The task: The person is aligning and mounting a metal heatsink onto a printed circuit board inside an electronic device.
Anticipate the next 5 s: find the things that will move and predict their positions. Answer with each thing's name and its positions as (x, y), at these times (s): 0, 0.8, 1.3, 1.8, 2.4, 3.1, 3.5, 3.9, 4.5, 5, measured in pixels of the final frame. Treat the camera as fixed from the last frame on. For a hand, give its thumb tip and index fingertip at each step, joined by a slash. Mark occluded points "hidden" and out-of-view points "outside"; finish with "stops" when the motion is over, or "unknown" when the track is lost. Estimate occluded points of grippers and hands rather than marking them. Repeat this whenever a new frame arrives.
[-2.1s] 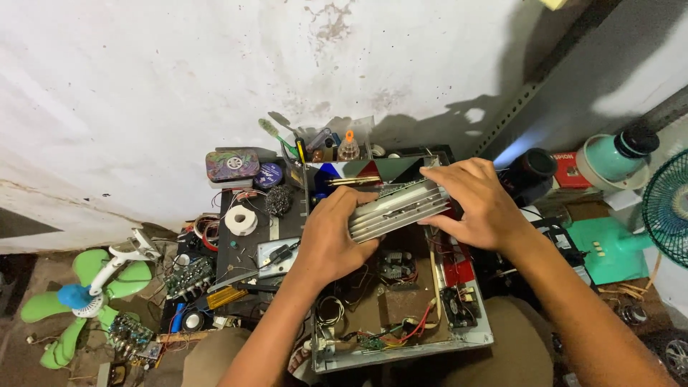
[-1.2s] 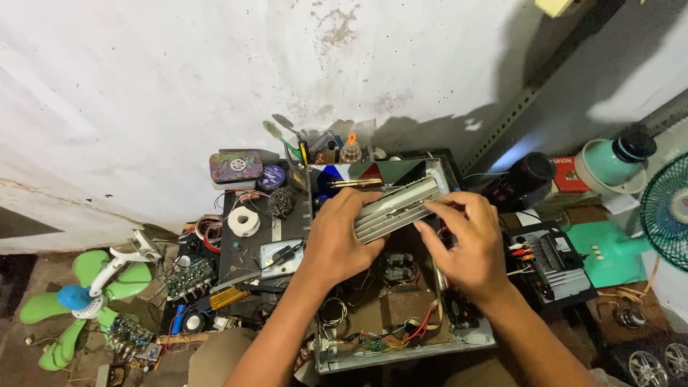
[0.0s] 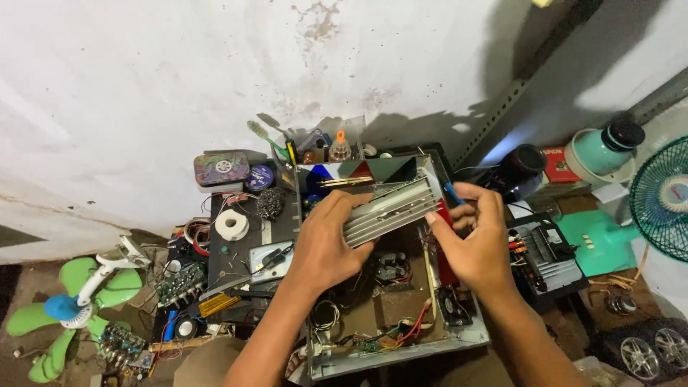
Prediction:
right hand: (431, 218)/(458, 189) (421, 232)/(421, 186) (430, 230)/(425, 184) (434, 232)/(424, 189) (430, 241)/(428, 193) (426, 240)/(429, 193) stops

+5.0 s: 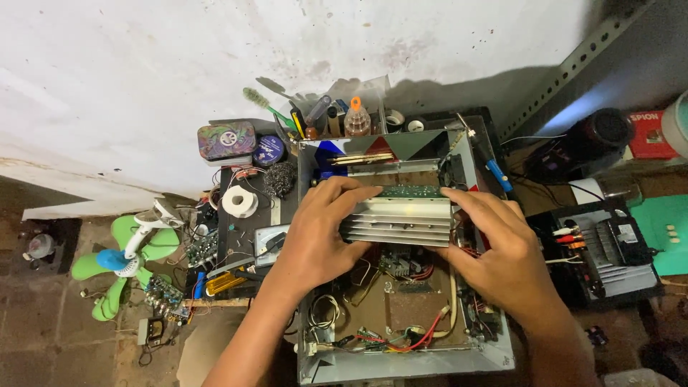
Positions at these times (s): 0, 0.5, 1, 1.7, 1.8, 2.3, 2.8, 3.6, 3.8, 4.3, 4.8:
finned metal heatsink with green circuit board: (398, 218) (398, 219) (399, 218) (402, 209) (402, 207) (404, 215) (409, 215) stops
left hand: (363, 244)/(377, 191) (364, 245)/(378, 192) (364, 245)/(376, 190) (375, 239)/(383, 183) (375, 239)/(384, 184) (373, 251)/(386, 198) (375, 254)/(387, 201) (374, 252)/(387, 200) (373, 251)/(386, 199) (373, 250)/(385, 198) (376, 257)/(386, 208)
right hand: (440, 251)/(447, 192) (440, 250)/(447, 192) (440, 252)/(446, 190) (435, 237)/(446, 176) (434, 235)/(446, 177) (449, 233)/(448, 179) (458, 234)/(450, 181) (458, 234)/(449, 181) (458, 236)/(449, 181) (459, 235)/(449, 183) (460, 235)/(450, 187)

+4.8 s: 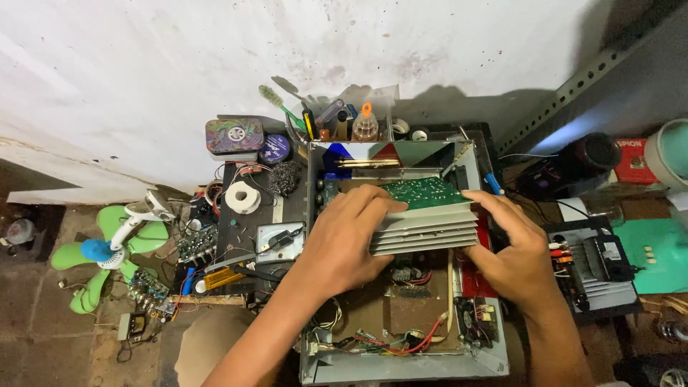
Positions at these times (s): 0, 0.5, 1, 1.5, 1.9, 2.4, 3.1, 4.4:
finned metal heatsink with green circuit board: (423, 218) (421, 219) (422, 219) (411, 211) (407, 200) (409, 190) (410, 176) (404, 180)
left hand: (386, 257)/(400, 209) (386, 251)/(401, 208) (384, 252)/(400, 206) (381, 238)/(393, 185) (383, 226)/(386, 174) (386, 209)/(389, 164) (378, 169)/(384, 143) (383, 197)/(384, 143)
right hand: (466, 240)/(461, 193) (467, 241)/(462, 194) (469, 244)/(462, 194) (440, 234)/(453, 184) (434, 225)/(450, 177) (431, 205)/(447, 169) (430, 154)/(443, 138) (437, 184)/(448, 147)

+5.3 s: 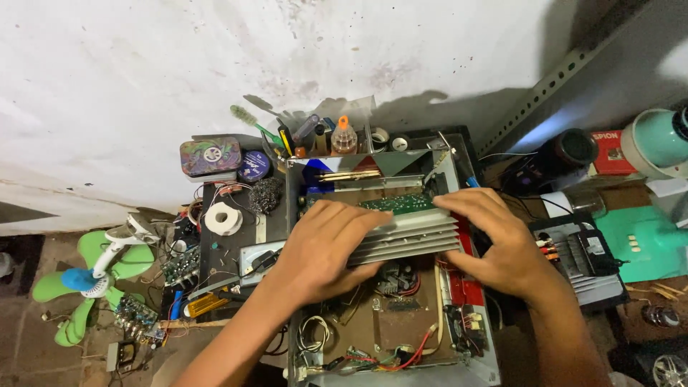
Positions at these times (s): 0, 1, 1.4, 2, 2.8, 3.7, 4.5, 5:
finned metal heatsink with green circuit board: (400, 229) (401, 229) (401, 229) (402, 231) (401, 229) (399, 224) (404, 209) (407, 199)
left hand: (380, 258)/(390, 214) (378, 258)/(377, 228) (374, 259)/(374, 230) (374, 259)/(374, 232) (377, 251)/(374, 227) (389, 250)/(394, 205) (352, 241)/(356, 167) (341, 241)/(349, 207)
right hand: (444, 246)/(434, 202) (442, 250)/(434, 209) (445, 258)/(434, 210) (446, 257)/(435, 209) (444, 251)/(434, 201) (414, 241)/(409, 195) (416, 235)/(412, 189) (419, 226)/(419, 177)

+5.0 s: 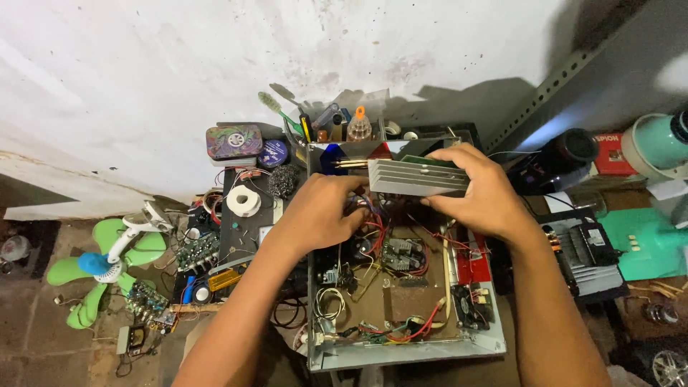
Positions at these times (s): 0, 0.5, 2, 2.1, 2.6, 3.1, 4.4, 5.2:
finned metal heatsink with green circuit board: (418, 177) (421, 182) (426, 239) (424, 239) (436, 223) (434, 213) (430, 203) (427, 215)
left hand: (357, 213)/(364, 184) (350, 217)/(342, 234) (358, 225)/(366, 214) (356, 226)/(366, 218) (350, 210)/(359, 210) (342, 208)/(354, 199) (347, 209)/(375, 176) (348, 201)/(372, 172)
right hand: (429, 203)/(430, 157) (437, 206)/(432, 156) (449, 258)/(448, 260) (448, 261)/(446, 263) (464, 233)/(456, 211) (463, 231)/(461, 193) (448, 226)/(452, 178) (466, 219)/(455, 208)

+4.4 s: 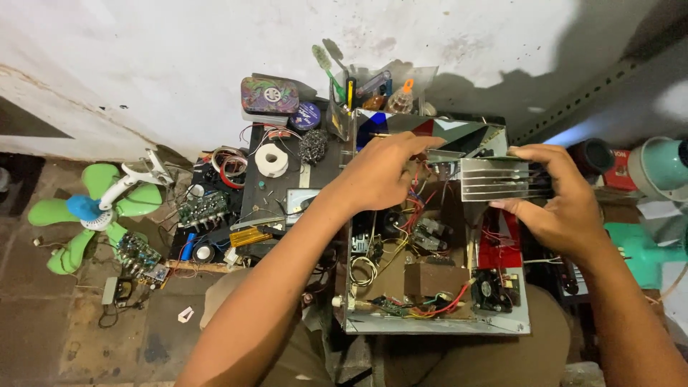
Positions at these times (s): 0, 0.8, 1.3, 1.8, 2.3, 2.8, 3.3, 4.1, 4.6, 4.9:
finned metal heatsink with green circuit board: (490, 177) (486, 189) (483, 187) (480, 189) (486, 187) (487, 188) (488, 187) (492, 178) (481, 147) (484, 144)
left hand: (401, 173)/(437, 144) (408, 164)/(436, 139) (419, 173)/(433, 158) (412, 174)/(433, 162) (413, 172)/(433, 161) (424, 174)/(433, 160) (422, 173)/(433, 159) (442, 123)/(423, 162) (435, 112)/(416, 161) (446, 108)/(428, 163)
right hand: (501, 203)/(517, 156) (516, 200)/(520, 185) (507, 204)/(526, 194) (505, 202)/(519, 184) (514, 194)/(538, 153) (502, 198)/(542, 145) (503, 200)/(542, 153) (521, 188)/(531, 134) (508, 179)/(515, 119) (515, 169)/(513, 121)

